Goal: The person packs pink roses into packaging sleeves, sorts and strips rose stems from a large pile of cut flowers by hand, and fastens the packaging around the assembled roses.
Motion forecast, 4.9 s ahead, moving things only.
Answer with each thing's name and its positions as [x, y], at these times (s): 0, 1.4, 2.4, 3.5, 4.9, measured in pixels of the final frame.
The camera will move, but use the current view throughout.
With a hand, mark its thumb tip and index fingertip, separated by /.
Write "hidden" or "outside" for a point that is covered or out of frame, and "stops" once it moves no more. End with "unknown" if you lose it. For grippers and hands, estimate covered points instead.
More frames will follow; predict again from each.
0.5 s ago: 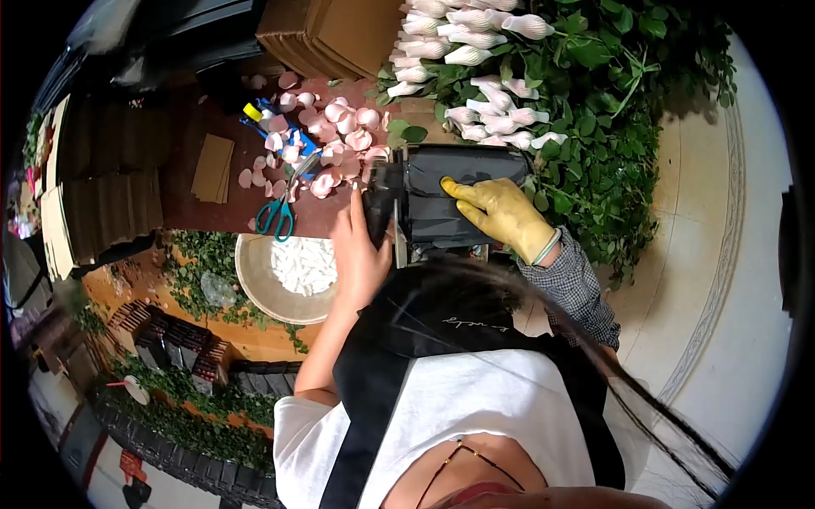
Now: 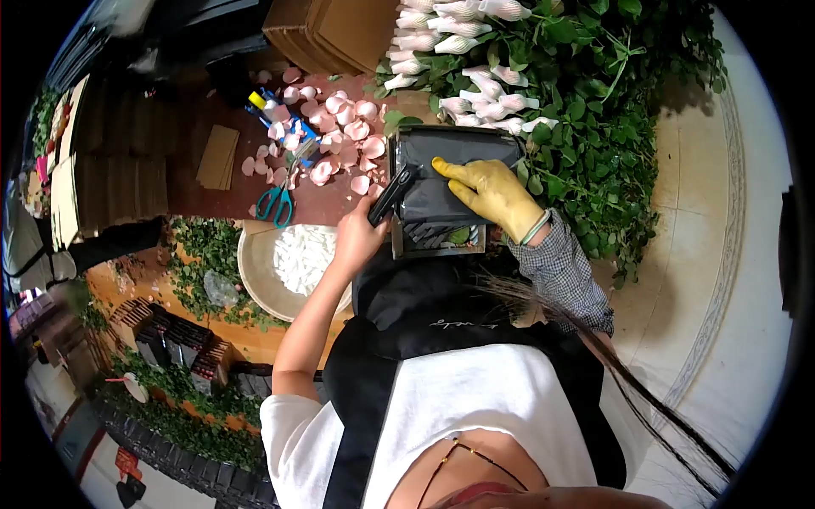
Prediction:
black stapler: [392, 195] [375, 163] [538, 211] [499, 190] [331, 200]
rose bundle in black packaging sleeve: [453, 174] [445, 171] [493, 184] [469, 171] [465, 162]
left hand: [387, 216]/[374, 202] [370, 157]/[380, 176] [491, 210]/[496, 155] [469, 182]/[477, 167] [309, 219]/[293, 206]
right hand: [453, 185]/[438, 165] [450, 179]/[436, 160] [538, 239]/[537, 238] [516, 224]/[519, 208] [317, 160]/[325, 168]

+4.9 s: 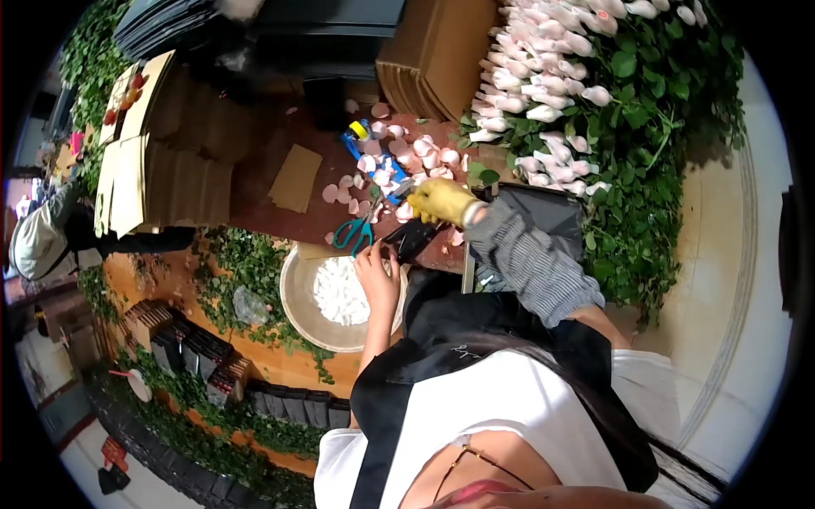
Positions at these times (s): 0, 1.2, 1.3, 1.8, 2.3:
left hand: [393, 254]/[380, 240] [393, 223]/[390, 212] [392, 212]/[391, 206] [408, 192]/[417, 201] [532, 191]/[532, 195]
right hand: [414, 201]/[418, 208] [388, 154]/[391, 145] [386, 166]/[386, 177] [438, 256]/[432, 260] [561, 289]/[552, 293]

